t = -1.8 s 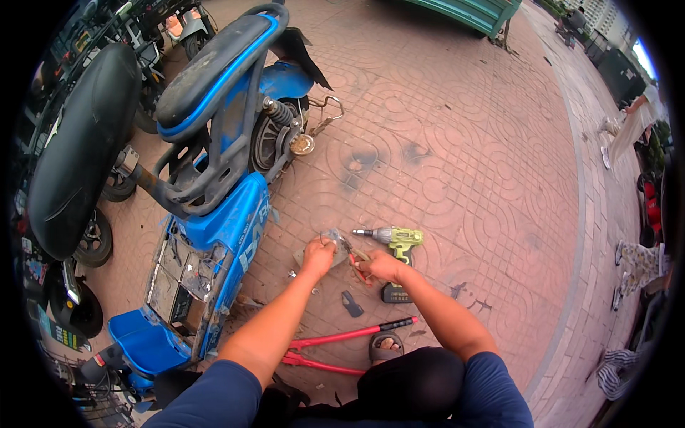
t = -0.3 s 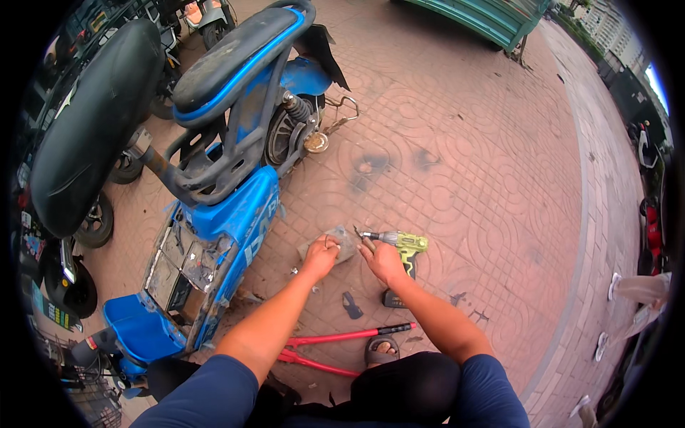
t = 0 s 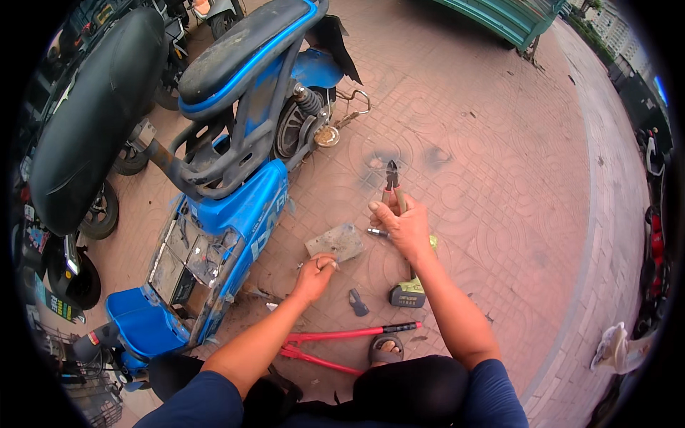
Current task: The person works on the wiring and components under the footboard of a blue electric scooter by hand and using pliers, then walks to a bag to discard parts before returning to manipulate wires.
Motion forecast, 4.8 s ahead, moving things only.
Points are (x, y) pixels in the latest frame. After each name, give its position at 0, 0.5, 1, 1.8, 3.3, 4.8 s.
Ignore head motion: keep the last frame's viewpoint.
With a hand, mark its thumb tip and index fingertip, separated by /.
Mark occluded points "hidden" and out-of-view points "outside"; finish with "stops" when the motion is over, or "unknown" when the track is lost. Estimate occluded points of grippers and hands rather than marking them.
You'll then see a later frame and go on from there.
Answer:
cutting pliers: (393, 186) (370, 228) (378, 243) (359, 299) (230, 256) (187, 315)
small silver wrench: (301, 264) (301, 264) (301, 264) (300, 291) (130, 292) hidden
left hand: (333, 267)/(334, 269) (330, 307)/(333, 305) (310, 287)/(312, 279) (310, 295)/(309, 291) (197, 246)/(202, 250) (182, 321)/(181, 313)
right hand: (374, 204)/(380, 212) (360, 244)/(367, 249) (369, 252)/(368, 264) (361, 311)/(372, 306) (236, 257)/(237, 249) (190, 339)/(200, 338)

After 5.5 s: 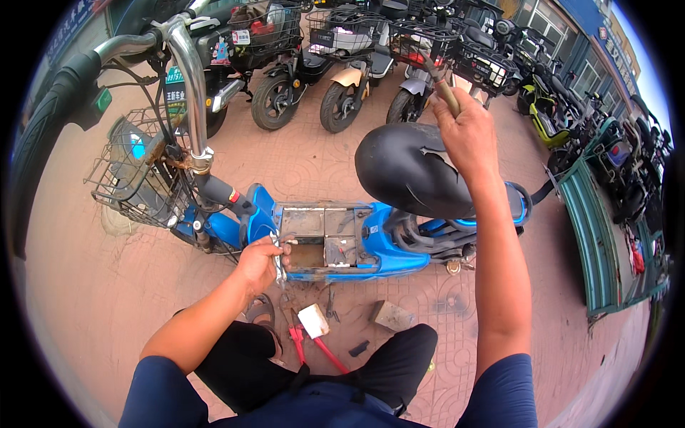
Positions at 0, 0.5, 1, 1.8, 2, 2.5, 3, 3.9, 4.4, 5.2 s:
cutting pliers: (440, 82) (435, 99) (442, 95) (445, 96) (444, 98) (444, 101) stops
small silver wrench: (279, 262) (283, 269) (288, 256) (312, 245) (315, 246) (303, 244) (306, 231) (354, 310) (367, 333) (367, 333)
left hand: (281, 249)/(291, 238) (284, 255)/(292, 252) (302, 246)/(302, 243) (324, 257)/(312, 260) (323, 258)/(314, 256) (297, 254)/(296, 253) (306, 240)/(303, 234) (353, 319)/(352, 308) (344, 312)/(332, 310) (319, 237)/(315, 238)
right hand: (437, 101)/(443, 102) (436, 112)/(443, 110) (441, 106)/(445, 104) (442, 109)/(448, 105) (442, 110)/(448, 105) (443, 111)/(448, 106) (441, 111)/(447, 107) (439, 107)/(446, 107) (444, 114)/(449, 109) (441, 114)/(447, 111)

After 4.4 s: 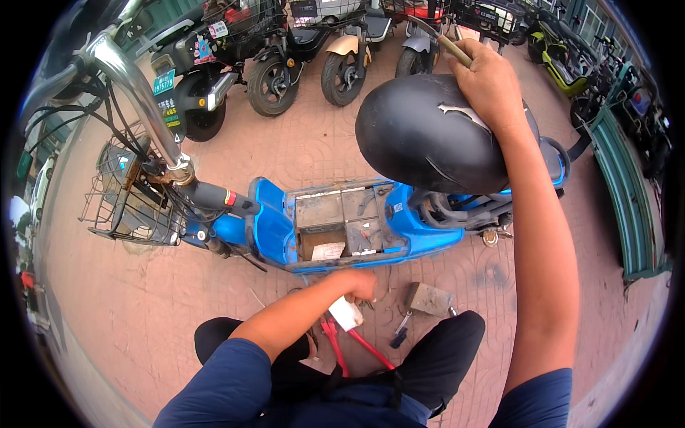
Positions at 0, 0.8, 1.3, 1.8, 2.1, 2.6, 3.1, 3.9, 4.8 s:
left hand: (373, 302)/(360, 301) (335, 222)/(331, 224) (339, 223)/(334, 227) (324, 221)/(320, 213) (316, 215)/(314, 204) (312, 213)/(311, 198) (313, 208)/(311, 201) (313, 211)/(311, 200) (316, 220)/(312, 203)

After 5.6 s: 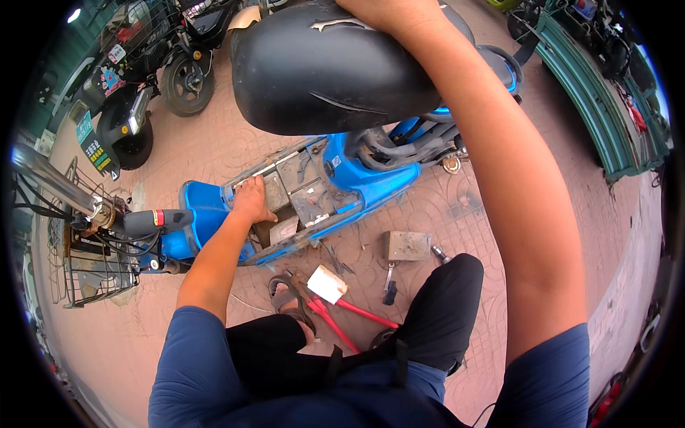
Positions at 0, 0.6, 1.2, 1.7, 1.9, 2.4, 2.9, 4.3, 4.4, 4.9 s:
dusty gray battery block: (272, 193) (271, 195) (321, 252) (370, 249) (385, 247) (415, 244) stops
left hand: (273, 218)/(258, 180) (270, 219)/(259, 188) (314, 283)/(308, 227) (411, 265)/(421, 235) (421, 261)/(431, 235) (326, 238)/(328, 227) (291, 203)/(284, 194) (296, 196)/(295, 199) (298, 199)/(297, 201) (287, 201)/(284, 199)

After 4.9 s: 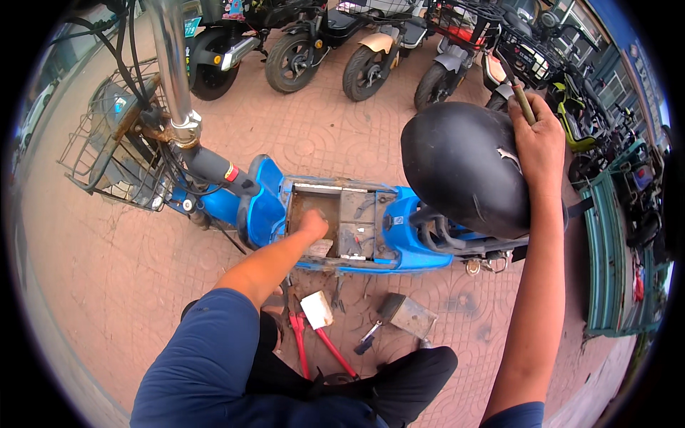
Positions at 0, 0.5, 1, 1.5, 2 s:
left hand: (326, 222)/(323, 218) (332, 233)/(334, 235) (332, 240)/(328, 242) (331, 232)/(334, 231) (341, 237)/(333, 241)

